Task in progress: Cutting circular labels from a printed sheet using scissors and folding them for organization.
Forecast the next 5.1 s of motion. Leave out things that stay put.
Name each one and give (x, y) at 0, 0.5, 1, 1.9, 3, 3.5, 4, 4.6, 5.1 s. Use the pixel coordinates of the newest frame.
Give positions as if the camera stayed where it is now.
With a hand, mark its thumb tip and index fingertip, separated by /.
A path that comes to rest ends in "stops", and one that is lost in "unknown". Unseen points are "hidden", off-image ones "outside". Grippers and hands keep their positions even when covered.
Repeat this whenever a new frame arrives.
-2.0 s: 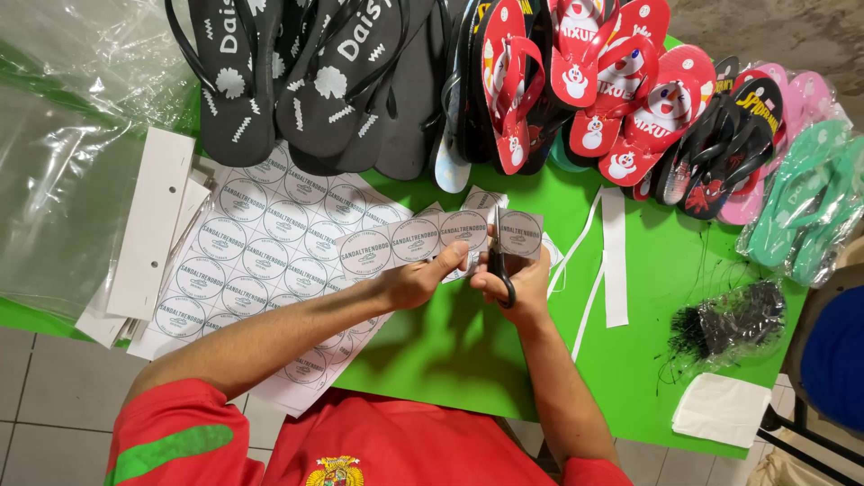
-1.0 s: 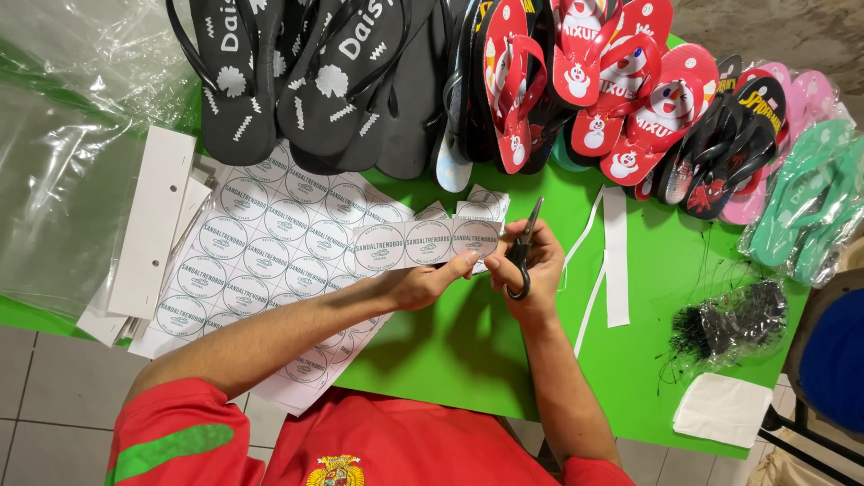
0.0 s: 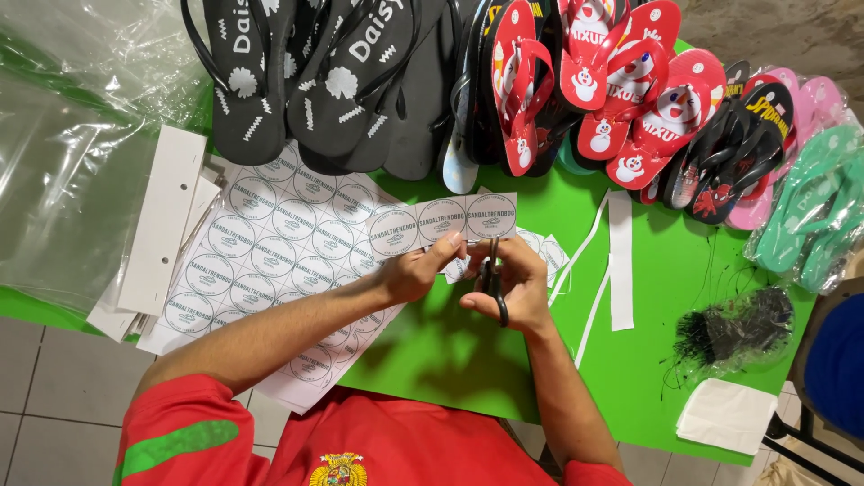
strip of printed circular labels: (443, 223) (455, 229) (453, 230) (456, 233) (455, 231) (455, 231) (461, 225) (463, 233) (464, 233)
left hand: (465, 246)/(469, 265) (478, 248)/(483, 271) stops

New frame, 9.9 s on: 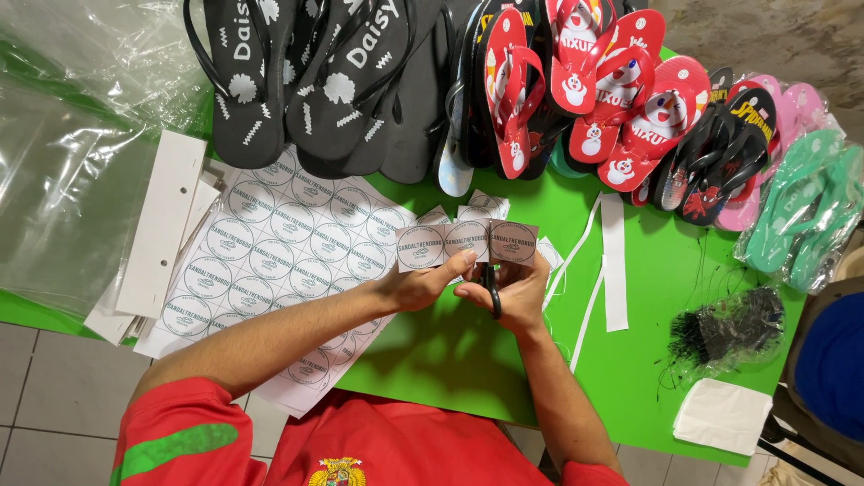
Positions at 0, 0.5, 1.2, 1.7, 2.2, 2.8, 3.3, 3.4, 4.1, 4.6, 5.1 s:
black-handled scissors: (490, 275) (490, 276) (489, 275) (490, 273) (492, 269) (487, 278) (487, 310) (489, 321) (522, 257) (537, 249) (550, 246)
strip of printed circular labels: (467, 243) (467, 245) (466, 244) (466, 243) (445, 243) (421, 232) (422, 234) (422, 234) (457, 259) (471, 247) (474, 220)
left hand: (475, 262)/(469, 280) (479, 255)/(468, 279) (483, 259)/(474, 283) (487, 260)/(482, 277) (474, 256)/(469, 277) (464, 252)/(463, 274) (457, 249)/(456, 272) (462, 246)/(462, 266) (487, 259)/(491, 273) (466, 241)/(448, 260) (465, 231)/(456, 248)
right hand: (457, 286)/(487, 257) (457, 287)/(488, 255) (456, 284)/(486, 255) (455, 284)/(488, 256) (458, 284)/(487, 251) (473, 302)/(470, 286) (494, 340)/(445, 301) (492, 358)/(448, 323) (486, 269)/(506, 234) (501, 256)/(523, 222) (516, 250)/(539, 214)

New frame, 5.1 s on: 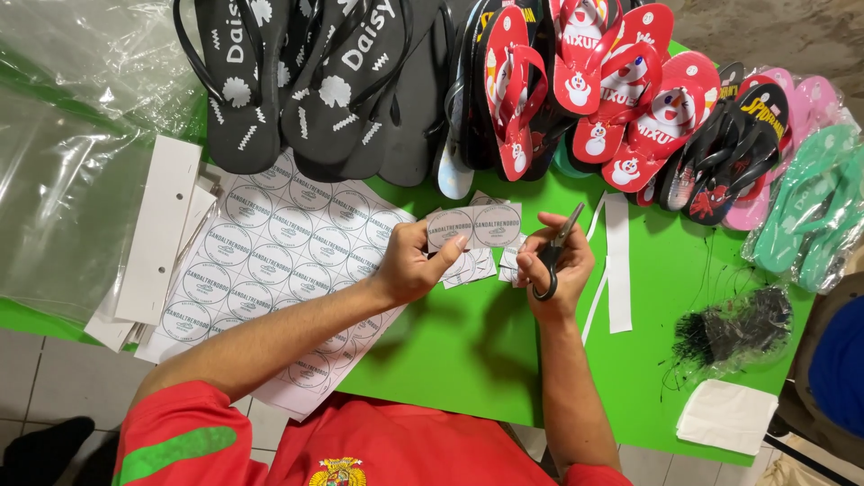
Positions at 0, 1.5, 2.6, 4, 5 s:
black-handled scissors: (552, 251) (483, 286) stops
right hand: (517, 256)/(541, 218) (453, 307)/(470, 263) (456, 303)/(471, 260) (454, 305)/(476, 256) (457, 300)/(477, 258)

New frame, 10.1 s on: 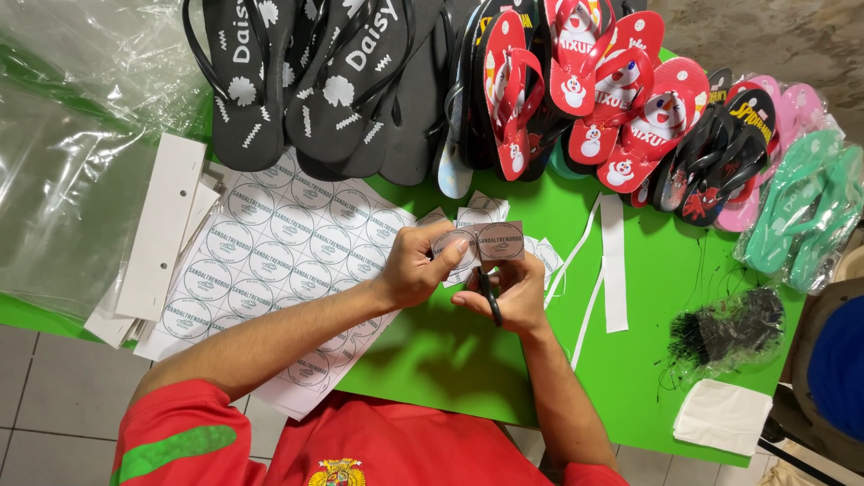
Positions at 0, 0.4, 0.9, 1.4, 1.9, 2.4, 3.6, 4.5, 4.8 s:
black-handled scissors: (485, 281) (484, 280) (484, 280) (484, 280) (486, 281) (484, 280) (484, 280) (484, 290) (495, 304)
strip of printed circular labels: (477, 243) (476, 244) (477, 244) (476, 243) (479, 249) (478, 249) (459, 253) (440, 233) (442, 233)
single square paper label: hidden hidden hidden hidden hidden hidden (502, 249) (524, 250) (524, 250)
right hand: (453, 296)/(475, 265) (453, 295)/(476, 266) (453, 296)/(476, 267) (451, 298)/(475, 265) (451, 296)/(478, 264) (450, 294)/(478, 264) (453, 288)/(478, 264) (471, 316)/(446, 278) (462, 336)/(478, 268)

